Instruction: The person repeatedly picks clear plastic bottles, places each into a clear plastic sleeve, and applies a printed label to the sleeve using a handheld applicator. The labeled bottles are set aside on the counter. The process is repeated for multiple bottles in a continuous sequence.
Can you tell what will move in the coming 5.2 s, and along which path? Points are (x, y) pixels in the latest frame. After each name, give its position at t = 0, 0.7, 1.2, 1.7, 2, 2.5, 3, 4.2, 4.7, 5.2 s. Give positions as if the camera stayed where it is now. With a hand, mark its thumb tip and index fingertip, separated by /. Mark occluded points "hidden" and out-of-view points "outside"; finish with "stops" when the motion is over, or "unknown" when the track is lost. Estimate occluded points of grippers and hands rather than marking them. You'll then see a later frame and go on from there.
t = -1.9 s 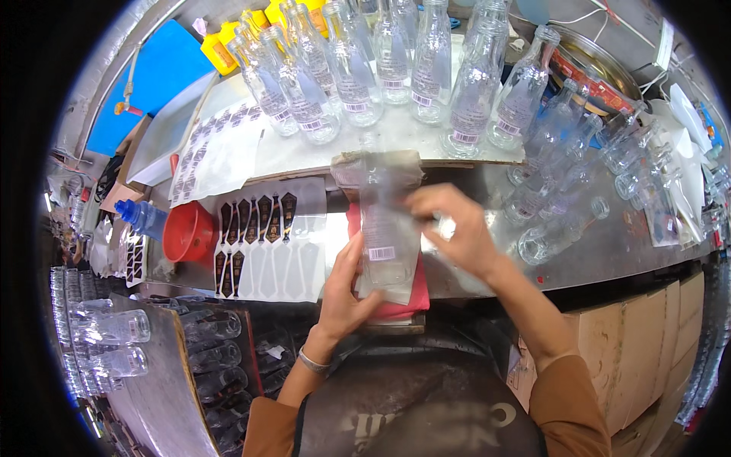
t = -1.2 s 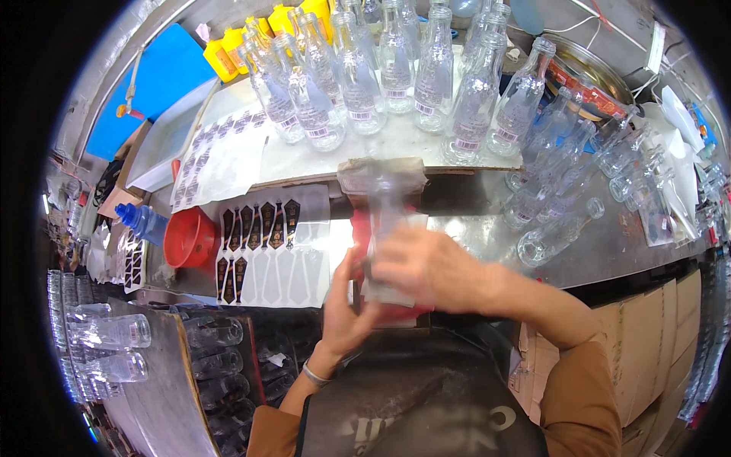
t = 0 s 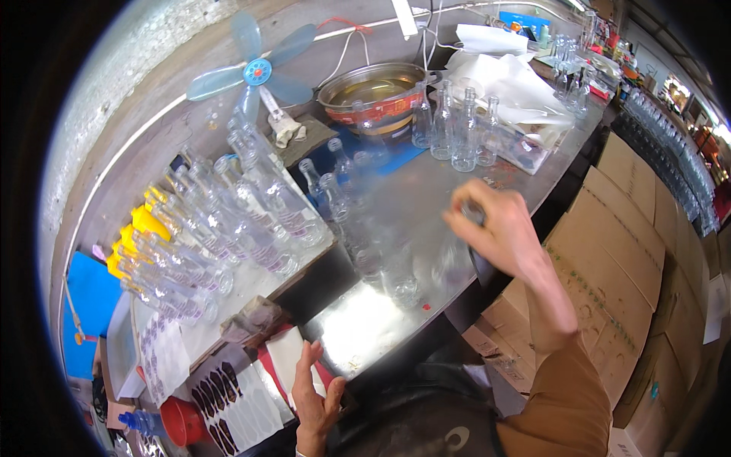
clear bottle: (457, 257) (380, 164) (384, 162) (384, 162) (384, 162) hidden hidden hidden hidden hidden
clear bottle: hidden hidden hidden (438, 138) (467, 203) (273, 355) (270, 354) (277, 350) stops
black squeegee card: (480, 260) hidden hidden (426, 152) (480, 193) (323, 360) hidden (355, 382) (379, 368) (378, 367)
black tie-shaped label: (231, 378) (231, 378) (231, 378) (231, 378) (231, 378) (231, 378) (231, 378) (231, 378) (252, 405) (262, 419)
left hand: (347, 377)/(304, 342) (340, 357)/(312, 326) (332, 354)/(315, 329) (341, 363)/(325, 336) (343, 370)/(326, 343) (285, 363)/(271, 340) (280, 382)/(254, 361) (300, 380)/(262, 364) (283, 432)/(251, 424) (289, 430)/(263, 416)
right hand: (450, 217)/(459, 209) (361, 137)/(369, 127) (360, 110)/(360, 97) (410, 123)/(413, 117) (451, 160)/(450, 152) (285, 325)/(276, 306) (311, 371)/(301, 353) (324, 358)/(314, 347) (344, 334)/(339, 331) (342, 333)/(337, 333)

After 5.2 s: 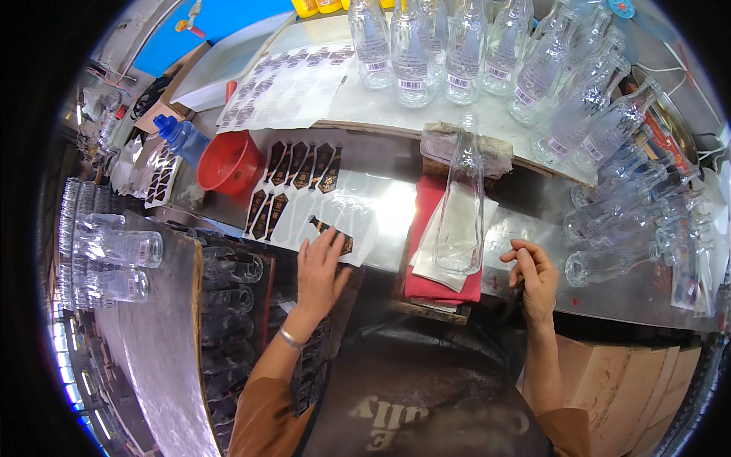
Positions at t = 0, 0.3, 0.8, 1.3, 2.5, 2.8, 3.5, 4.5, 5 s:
black squeegee card: (513, 306) (519, 304) (507, 309) hidden (486, 236) (495, 238) (489, 291) (515, 241) (509, 234)
black tie-shaped label: (333, 236) (328, 250) (317, 246) (477, 223) (460, 226) stops
left hand: (346, 268)/(341, 235) (317, 257)/(319, 250) (326, 266)/(329, 257) (456, 225)/(477, 215) (459, 222)/(461, 171) (456, 223)/(457, 166) (447, 235)/(440, 193) (446, 226)/(436, 177) (459, 214)/(459, 170)
right hand: (520, 251)/(511, 243) (527, 253)/(519, 247) (507, 261)/(506, 242) (476, 273)/(483, 237) (473, 168)/(473, 175) (483, 170)/(472, 174) (469, 236)/(472, 221) (542, 215)/(520, 217) (516, 228)/(519, 209)

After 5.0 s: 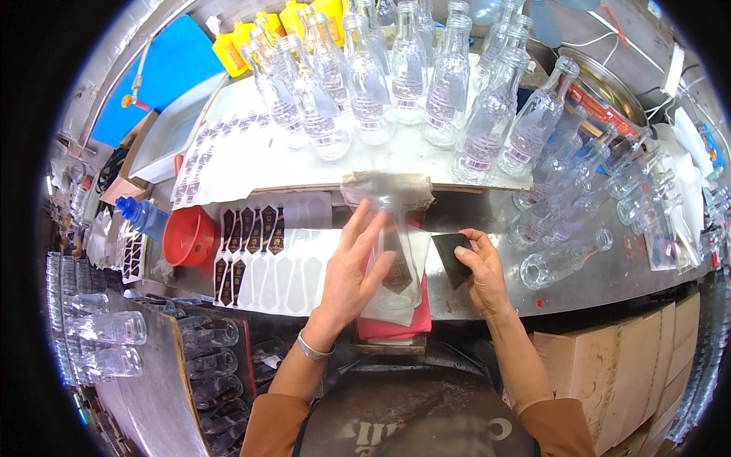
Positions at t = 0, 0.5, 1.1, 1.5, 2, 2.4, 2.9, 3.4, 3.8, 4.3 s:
black squeegee card: (452, 258) (405, 185) (390, 195) (388, 222) (400, 292) (426, 310) (435, 259) (443, 221) (427, 264) (425, 255)
left hand: (391, 255)/(383, 213) (387, 255)/(368, 203) (396, 265)/(355, 204) (399, 313)/(361, 243) (393, 315)/(366, 249) (384, 273)/(366, 233) (357, 263)/(356, 232) (387, 201)/(384, 214) (373, 203)/(397, 216) (372, 205)/(399, 212)
right hand: (457, 251)/(458, 232) (414, 186)/(403, 161) (399, 194)/(390, 177) (397, 231)/(394, 221) (424, 309)/(415, 299) (414, 273)/(414, 263) (433, 255)/(427, 232) (451, 210)/(447, 192) (390, 205)/(403, 232) (387, 200)/(402, 229)

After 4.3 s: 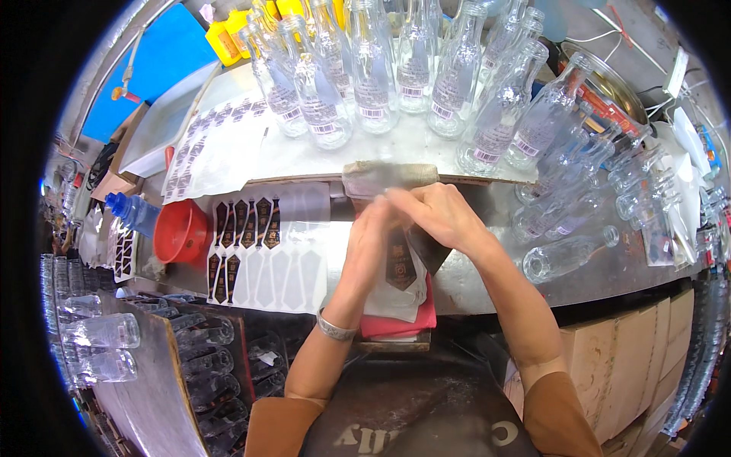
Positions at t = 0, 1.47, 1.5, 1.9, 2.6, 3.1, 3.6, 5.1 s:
black squeegee card: (429, 249) (404, 227) (402, 266) (385, 266) (444, 291) (474, 303) (477, 318) (445, 296)
black tie-shaped label: (399, 263) (396, 261) (394, 254) (397, 252) (401, 248) (403, 250) (403, 250) hidden
clear barcode label: hidden hidden hidden hidden hidden (254, 111) (240, 155) (401, 255)
left hand: (375, 197)/(402, 204) (377, 292)/(355, 234) (385, 304)/(358, 238) (400, 307)/(352, 243) (389, 295)/(354, 238) (273, 120)/(258, 108) (265, 195)/(247, 160) (384, 260)/(386, 224)
right hand: (391, 192)/(405, 222) (422, 261)/(416, 248) (427, 281)/(420, 270) (396, 286)/(393, 279) (428, 291)/(432, 267) (462, 264)/(462, 248) (461, 276)/(459, 259) (417, 250)/(413, 229)

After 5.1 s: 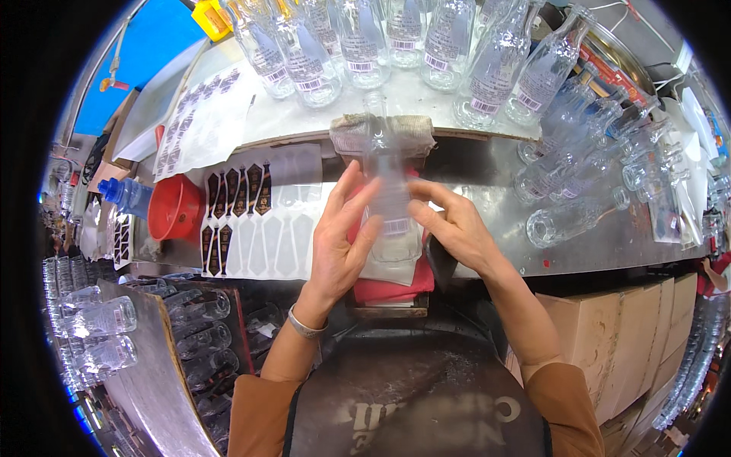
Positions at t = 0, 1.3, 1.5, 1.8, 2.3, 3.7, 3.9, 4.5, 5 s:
clear bottle: (391, 197) (393, 193) (397, 197) (395, 196) (384, 197) (381, 200) (384, 198) (638, 262) (607, 150)
black squeegee card: (442, 258) (373, 246) (357, 155) (373, 146) (368, 263) (405, 147) (435, 152) (648, 272) (644, 225)
clear barcode label: (394, 214) (397, 205) (403, 209) (400, 209) (384, 217) (383, 216) (389, 222) (628, 282) (600, 163)
left hand: (376, 219)/(377, 180) (396, 263)/(350, 194) (402, 266)/(338, 195) (401, 264)/(329, 201) (382, 272)/(333, 204) (348, 188)/(344, 166) (379, 182)/(369, 158) (458, 280)/(458, 206) (477, 256)/(472, 198)
right hand: (411, 208)/(407, 187) (389, 270)/(386, 265) (376, 182)/(377, 174) (388, 147)/(392, 141) (388, 277)/(397, 270) (423, 140)/(413, 118) (434, 112)/(421, 118) (659, 234)/(666, 223) (615, 120)/(622, 119)

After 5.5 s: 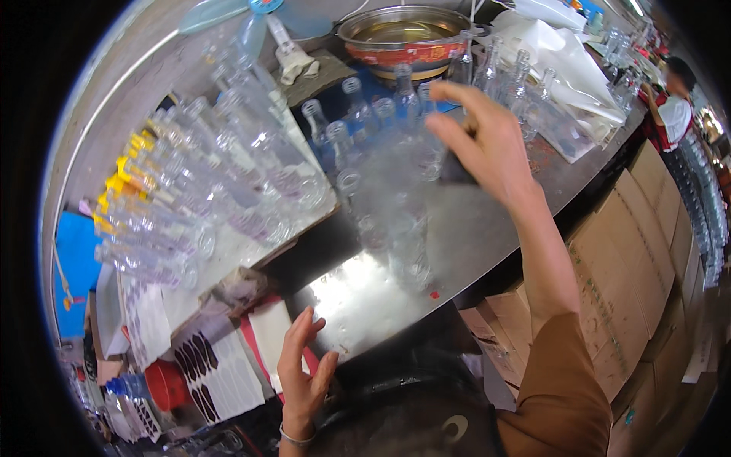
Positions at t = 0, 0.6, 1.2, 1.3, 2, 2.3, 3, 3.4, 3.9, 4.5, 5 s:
clear bottle: (409, 249) (256, 337) (265, 328) (263, 329) stops
black squeegee card: (455, 166) hidden hidden hidden hidden hidden (365, 374) (352, 369) (285, 328) (294, 341) (299, 344)
black tie-shaped label: (207, 352) (207, 352) (207, 352) (207, 352) (235, 375) (240, 386) (238, 396) (260, 344) (273, 356) (268, 351) (269, 349)
left hand: (334, 355)/(310, 312) (293, 359)/(244, 311) (259, 341)/(241, 308) (258, 345)/(235, 315) (274, 396)/(245, 380) (261, 405)/(248, 394) (230, 400)/(236, 392) (278, 361)/(269, 350) (276, 351)/(248, 323) (262, 341)/(237, 312) (262, 342)/(230, 312)
right hand: (422, 131)/(430, 91) (203, 297)/(197, 266) outside outside (311, 388)/(284, 392) (320, 361)/(292, 365) (338, 336)/(321, 337) (318, 335)/(306, 332) (238, 308)/(262, 300) (251, 323)/(258, 302) (254, 328)/(256, 300)

